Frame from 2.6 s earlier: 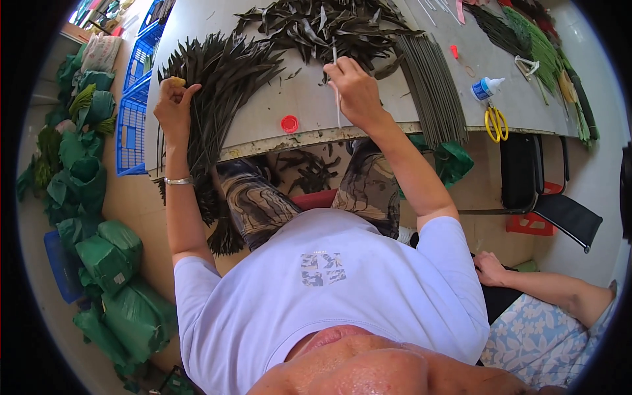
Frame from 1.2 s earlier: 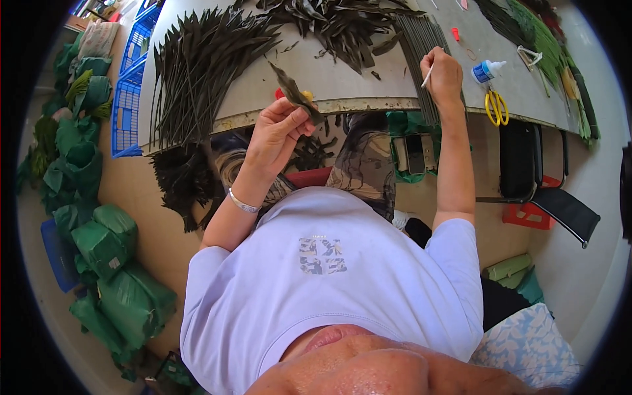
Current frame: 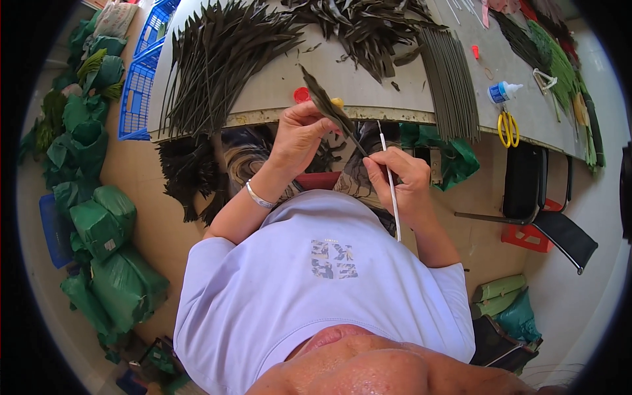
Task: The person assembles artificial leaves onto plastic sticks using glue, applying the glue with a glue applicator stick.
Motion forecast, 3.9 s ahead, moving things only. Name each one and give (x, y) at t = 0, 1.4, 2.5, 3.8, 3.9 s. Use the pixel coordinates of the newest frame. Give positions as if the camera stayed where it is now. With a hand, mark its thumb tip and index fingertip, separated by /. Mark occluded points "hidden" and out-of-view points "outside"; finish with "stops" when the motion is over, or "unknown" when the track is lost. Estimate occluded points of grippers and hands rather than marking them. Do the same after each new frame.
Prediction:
white glue applicator stick: (391, 183) (364, 119) (368, 163) (437, 151) (433, 138)
dark green artificial leaf: (322, 99) (257, 92) (273, 92) (420, 41) (409, 30)
dark green plastic stem: (361, 150) (301, 144) (328, 172) (413, 123) (406, 112)
dark green artificial leaf: hidden hidden hidden (325, 7) (325, 26)
left hand: (333, 120)/(336, 103) (275, 119)/(279, 120) (291, 125)/(300, 124) (283, 6)/(290, 1) (275, 21)/(282, 16)
right hand: (370, 162)/(373, 162) (342, 89)/(319, 116) (338, 148)/(329, 158) (408, 121)/(409, 117) (401, 112)/(403, 106)

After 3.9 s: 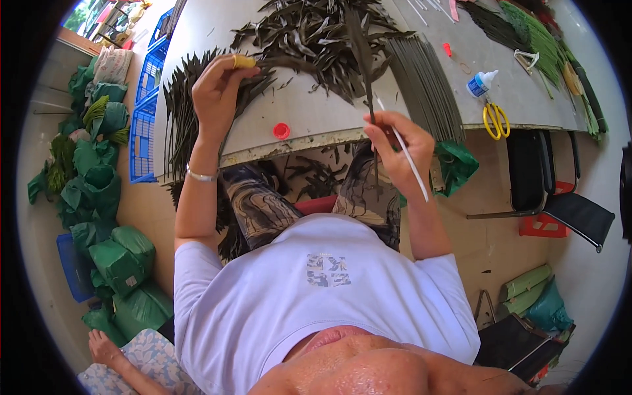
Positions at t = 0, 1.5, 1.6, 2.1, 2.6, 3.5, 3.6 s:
white glue applicator stick: (404, 148) (360, 184) (350, 195) (355, 189) (350, 188) (332, 137) (332, 136)
dark green artificial leaf: (359, 47) (303, 96) (285, 116) (297, 120) (286, 124) (248, 129) (247, 128)
dark green plastic stem: (373, 128) (335, 172) (326, 178) (332, 172) (330, 172) (289, 173) (289, 173)
dark green artificial leaf: (286, 62) (296, 125) (306, 130) (286, 118) (294, 134) (233, 126) (233, 125)
left hand: (241, 67)/(246, 62) (300, 130)/(304, 127) (300, 130)/(305, 127) (296, 132)/(306, 133) (306, 153)/(299, 130) (263, 153)/(266, 155) (264, 153)/(267, 154)
right hand: (368, 130)/(370, 123) (328, 157)/(333, 153) (323, 173)/(326, 168) (328, 168)/(329, 163) (325, 169)/(325, 163) (301, 117)/(295, 144) (300, 116)/(294, 143)

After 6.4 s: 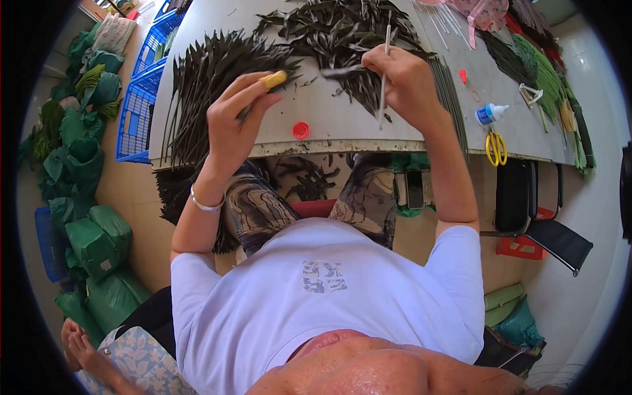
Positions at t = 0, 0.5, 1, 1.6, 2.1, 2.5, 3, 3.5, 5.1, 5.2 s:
white glue applicator stick: (384, 74) (389, 134) (381, 172) (425, 105) (445, 119) (379, 205) (371, 206) (365, 200) (363, 184) (363, 184)
dark green artificial leaf: (344, 72) (340, 145) (331, 137) (307, 141) (320, 129) (324, 124) (325, 131) (311, 128) (273, 131) (273, 131)
dark green plastic stem: hidden hidden hidden hidden (442, 103) (357, 182) (353, 183) (345, 181) (322, 204) (322, 204)
left hand: (275, 97)/(274, 81) (338, 156)/(340, 153) (325, 151)/(329, 148) (312, 152)/(318, 146) (316, 144)/(325, 137) (323, 142)/(332, 128) (324, 152)/(331, 136) (317, 152)/(322, 138) (285, 160)/(298, 156) (285, 160)/(297, 156)
right hand: (381, 69)/(369, 61) (364, 126)/(367, 117) (350, 156)/(354, 150) (416, 102)/(425, 103) (437, 107)/(441, 112) (361, 190)/(366, 190) (354, 189)/(361, 190) (348, 184)/(353, 185) (361, 169)/(322, 185) (359, 170)/(323, 185)

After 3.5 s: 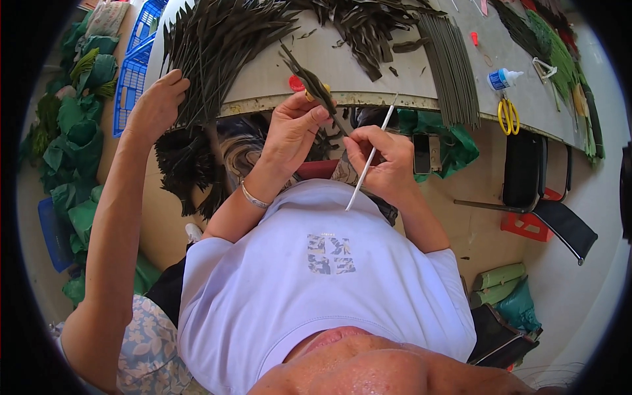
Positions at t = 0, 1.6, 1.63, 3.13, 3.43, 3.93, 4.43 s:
white glue applicator stick: (369, 158) (367, 135) (367, 136) (427, 139) (421, 125) (420, 132) (398, 167)
dark green artificial leaf: (310, 81) (268, 83) (268, 83) (404, 47) (412, 40) (377, 41) (333, 49)
dark green plastic stem: (348, 136) (322, 160) (322, 161) (406, 111) (403, 102) (376, 137) (367, 139)
dark green artificial leaf: hidden hidden hidden (366, 67) (378, 80) (345, 80) (323, 75)
left hand: (317, 106)/(323, 91) (282, 114)/(296, 109) (282, 114)/(295, 109) (359, 60)/(362, 52) (370, 69)/(377, 63) (348, 103)/(350, 89) (323, 90)/(338, 83)
right hand: (351, 139)/(357, 141) (364, 117)/(322, 138) (362, 118)/(322, 138) (402, 110)/(410, 111) (399, 97)/(407, 96) (374, 106)/(370, 104) (365, 131)/(366, 124)

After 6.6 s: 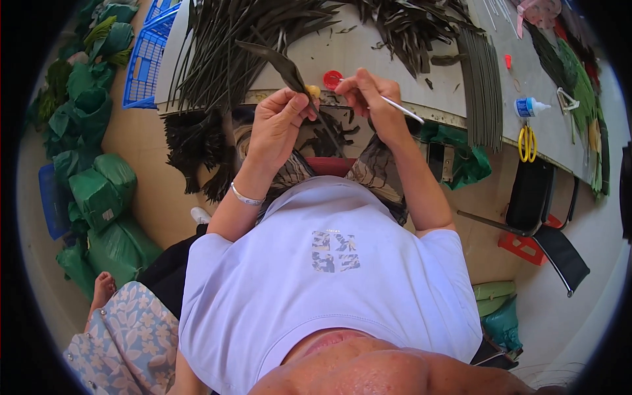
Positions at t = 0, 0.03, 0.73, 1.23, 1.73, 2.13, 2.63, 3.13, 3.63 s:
white glue applicator stick: (390, 103) (391, 103) (399, 153) (368, 158) (370, 154) (412, 134) (421, 21) (413, 133) (460, 81)
dark green artificial leaf: (288, 67) (284, 67) (303, 74) (287, 67) (290, 33) hidden hidden hidden hidden
dark green plastic stem: (329, 131) (329, 131) (349, 153) (351, 133) (322, 123) hidden hidden hidden hidden
dark green artificial leaf: (273, 59) (270, 60) (285, 61) (282, 93) (271, 58) hidden hidden hidden hidden
left hand: (301, 97)/(308, 98) (300, 97)/(307, 98) (312, 109)/(326, 102) (323, 110)/(327, 100) (314, 104)/(317, 88) (220, 23)/(222, 11) (247, 46)/(247, 35) (373, 94)/(378, 90) (361, 94)/(367, 87)
right hand: (362, 70)/(341, 95) (364, 71)/(343, 96) (371, 129)/(355, 145) (353, 129)/(352, 117) (343, 124)/(346, 119) (397, 101)/(394, 97) (418, 9)/(420, 5) (398, 101)/(399, 97) (461, 75)/(464, 77)

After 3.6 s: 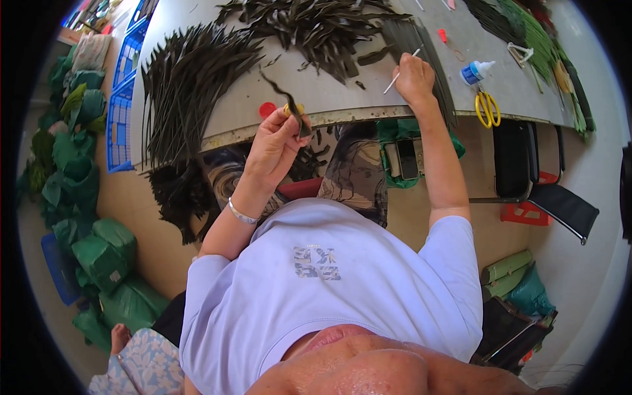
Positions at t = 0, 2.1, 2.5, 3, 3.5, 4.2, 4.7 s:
white glue applicator stick: (400, 72) (335, 169) (328, 124) (332, 134) (328, 164) (367, 168) (449, 173)
dark green artificial leaf: (286, 101) (269, 112) (219, 124) (226, 124) (234, 120) (293, 102) (457, 86)
dark green plastic stem: hidden (314, 155) (274, 165) (288, 172) (300, 183) (341, 155) (425, 159)
left hand: (292, 117)/(297, 109) (289, 138)/(294, 130) (240, 143)/(246, 143) (248, 144)/(254, 142) (258, 145)/(263, 141) (323, 124)/(323, 107) (360, 73)/(374, 66)
right hand: (398, 67)/(403, 67) (314, 153)/(317, 151) (306, 104)/(286, 127) (324, 104)/(288, 140) (296, 157)/(290, 161) (344, 144)/(348, 139) (431, 139)/(425, 138)

